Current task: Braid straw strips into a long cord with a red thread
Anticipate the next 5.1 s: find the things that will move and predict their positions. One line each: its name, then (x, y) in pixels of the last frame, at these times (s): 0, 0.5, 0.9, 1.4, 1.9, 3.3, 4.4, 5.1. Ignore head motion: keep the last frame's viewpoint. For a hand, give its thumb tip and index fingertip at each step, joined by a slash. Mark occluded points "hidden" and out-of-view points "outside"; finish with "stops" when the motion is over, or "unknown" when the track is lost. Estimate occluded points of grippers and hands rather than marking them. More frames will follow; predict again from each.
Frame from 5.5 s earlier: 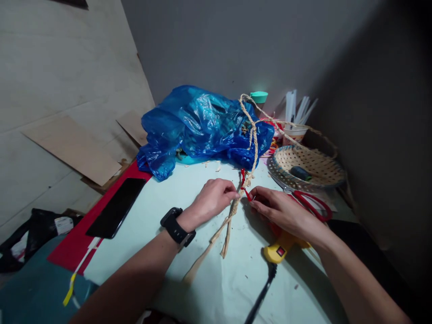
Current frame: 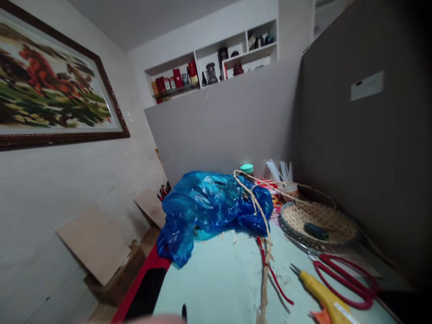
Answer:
braided straw cord: (269, 240) (269, 240) (269, 240) (269, 225) (276, 234) stops
blue plastic bag: (211, 207) (206, 208) (205, 211) (204, 212) (205, 211) (204, 208) stops

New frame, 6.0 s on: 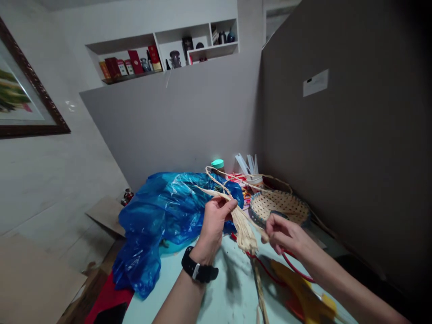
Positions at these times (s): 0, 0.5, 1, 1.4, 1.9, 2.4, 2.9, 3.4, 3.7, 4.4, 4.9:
wide straw husk: (240, 221) (263, 241) (259, 252) (266, 234) (278, 263) (280, 263) (282, 257) (271, 253) (269, 246) (268, 242) (265, 241)
left hand: (242, 201)/(238, 202) (264, 219)/(259, 221) (269, 224)/(263, 235) (269, 226)/(268, 239) (263, 220)/(263, 220) (254, 218)/(254, 215) (270, 229)/(266, 228) (263, 221)/(258, 220) (265, 227)/(259, 225) (269, 234)/(268, 221) (269, 234)/(269, 224)
right hand: (264, 229)/(269, 233) (263, 229)/(266, 230) (259, 230)/(264, 231) (270, 217)/(273, 230) (267, 224)/(278, 242) (267, 226)/(278, 245) (276, 216)/(276, 227) (261, 228)/(255, 227) (263, 228)/(260, 229) (262, 228)/(263, 230) (261, 227)/(264, 226)

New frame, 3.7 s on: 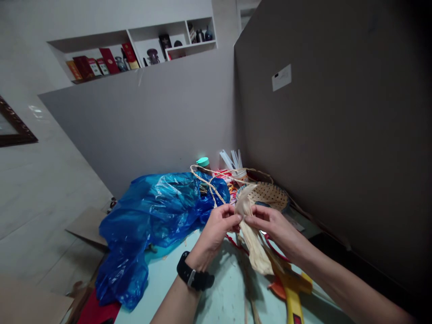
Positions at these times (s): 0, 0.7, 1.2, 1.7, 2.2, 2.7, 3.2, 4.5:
wide straw husk: (251, 236) (250, 232) (248, 231) (251, 230) (234, 225) (217, 212) (230, 218) (237, 215)
thin straw strip: hidden hidden hidden hidden hidden (257, 203) (251, 225) (250, 241)
left hand: (246, 218)/(241, 217) (250, 224)/(249, 212) (250, 224)/(251, 215) (249, 219)/(250, 215) (222, 205)/(216, 204) (232, 202)/(224, 206) (248, 211)/(242, 213) (243, 220)/(239, 223)
right hand: (245, 219)/(243, 220) (244, 219)/(245, 221) (243, 219)/(247, 217) (245, 218)/(249, 216) (249, 212)/(253, 219) (257, 198)/(258, 200) (248, 211)/(246, 212) (244, 216)/(246, 219)

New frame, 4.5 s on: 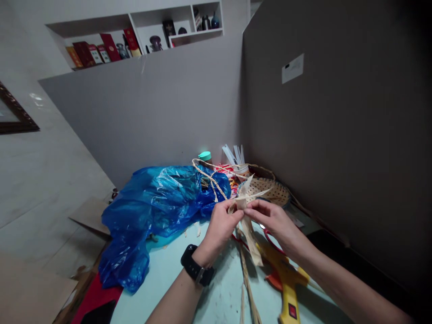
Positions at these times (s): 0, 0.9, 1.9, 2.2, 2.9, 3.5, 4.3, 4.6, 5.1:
wide straw husk: (238, 209) (235, 214) (219, 217) (247, 231) (294, 232) (291, 239) stops
thin straw strip: (250, 234) (246, 219) (322, 187) (344, 183) (299, 186) (301, 187) (223, 221) (221, 228) (219, 243)
left hand: (244, 214)/(240, 216) (240, 211)/(237, 210) (227, 193)/(227, 204) (253, 208)/(252, 216) (300, 214)/(293, 211) (279, 208)/(274, 196) (209, 205)/(213, 207) (198, 203)/(203, 206) (192, 210)/(197, 212)
right hand: (245, 210)/(247, 213) (245, 211)/(246, 215) (323, 165)/(320, 172) (334, 162)/(332, 172) (306, 174)/(302, 184) (295, 176)/(291, 188) (236, 232)/(241, 249) (238, 243)/(242, 263) (245, 272)/(240, 287)

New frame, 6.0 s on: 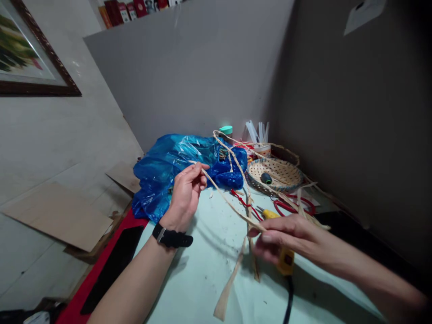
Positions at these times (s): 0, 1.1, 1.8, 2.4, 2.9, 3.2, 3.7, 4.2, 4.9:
thin straw strip: (231, 205) (270, 195) (265, 220) (264, 221) (264, 221) (264, 223) (260, 231) (259, 234) (258, 235)
left hand: (206, 164)/(210, 169) (254, 230)/(250, 229) (255, 215)/(250, 215) (257, 230)/(254, 220) (252, 227)/(254, 223) (252, 224)/(250, 224) (254, 224)/(252, 226) (255, 226)/(253, 227) (254, 228)/(250, 227)
right hand: (262, 235)/(252, 241) (263, 198)/(263, 214) (249, 224)/(259, 236) (251, 230)/(259, 236) (251, 225)/(263, 238) (251, 227)/(257, 239) (262, 238)/(272, 258) (261, 242)/(271, 261) (262, 253)/(277, 268)

